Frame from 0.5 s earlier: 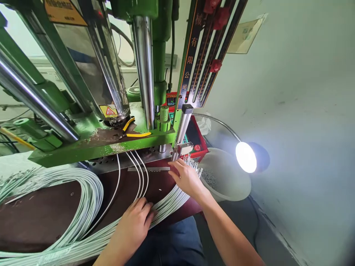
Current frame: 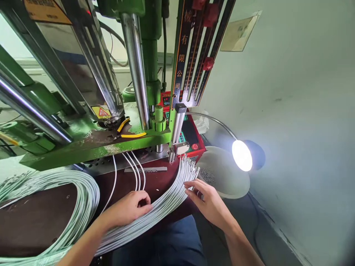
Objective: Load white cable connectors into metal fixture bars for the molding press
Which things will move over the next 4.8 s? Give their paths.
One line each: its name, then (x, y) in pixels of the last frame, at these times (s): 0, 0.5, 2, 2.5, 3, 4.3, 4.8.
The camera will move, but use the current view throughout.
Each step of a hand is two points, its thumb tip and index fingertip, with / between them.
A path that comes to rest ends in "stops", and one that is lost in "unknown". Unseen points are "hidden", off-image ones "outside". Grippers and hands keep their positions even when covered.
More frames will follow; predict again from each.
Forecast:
flat metal fixture bar: (146, 169) (146, 169) (146, 169) (146, 169) (146, 169) (163, 170) (173, 188)
small bunch of white cables with metal connectors: hidden (127, 206) hidden (189, 227) (182, 241) (167, 249) (173, 250)
left hand: (154, 207)/(150, 212) (146, 203)/(144, 212) unknown
right hand: (188, 192)/(184, 189) (158, 230)/(152, 224) outside/(138, 264) (188, 197)/(179, 210) (166, 209)/(159, 225) (161, 175)/(162, 172) (175, 193)/(166, 188)

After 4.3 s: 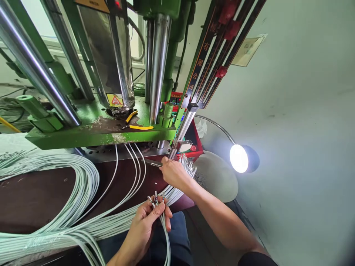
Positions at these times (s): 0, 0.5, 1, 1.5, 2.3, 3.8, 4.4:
flat metal fixture bar: (160, 166) (173, 182) (170, 184) (168, 185) (175, 181) (169, 185) (170, 184)
small bunch of white cables with metal connectors: (165, 233) (172, 233) (170, 236) (172, 237) (177, 234) (174, 236) (175, 237)
left hand: (166, 202)/(167, 202) (182, 200)/(177, 212) (185, 204)/(175, 213) (184, 203)/(177, 212) (186, 205)/(178, 210) (179, 198)/(174, 212) (182, 196)/(177, 212)
right hand: (160, 169)/(161, 166) (176, 183)/(167, 180) (174, 190)/(165, 181) (173, 190)/(164, 180) (179, 189)/(170, 181) (175, 189)/(166, 180) (175, 187)/(166, 180)

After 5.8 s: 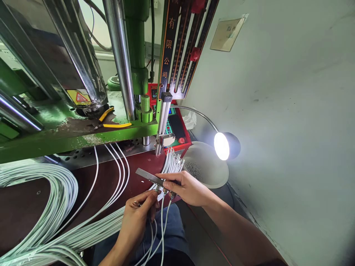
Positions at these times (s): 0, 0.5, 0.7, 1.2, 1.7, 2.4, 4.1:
flat metal fixture bar: (156, 180) (154, 182) (156, 176) (161, 180) (160, 181) (155, 183) (150, 170)
small bunch of white cables with metal connectors: (158, 236) (156, 236) (157, 233) (162, 234) (159, 236) (157, 235) (157, 201)
left hand: (159, 192)/(160, 207) (158, 190)/(161, 198) (158, 191)/(159, 192) (156, 193)/(153, 188) (154, 192)/(150, 194) (154, 192)/(154, 202) (98, 146)/(98, 151)
right hand: (163, 186)/(153, 178) (161, 187)/(151, 175) (162, 181)/(154, 174) (169, 185)/(159, 177) (168, 185)/(159, 177) (163, 187)/(154, 180) (154, 171)/(152, 171)

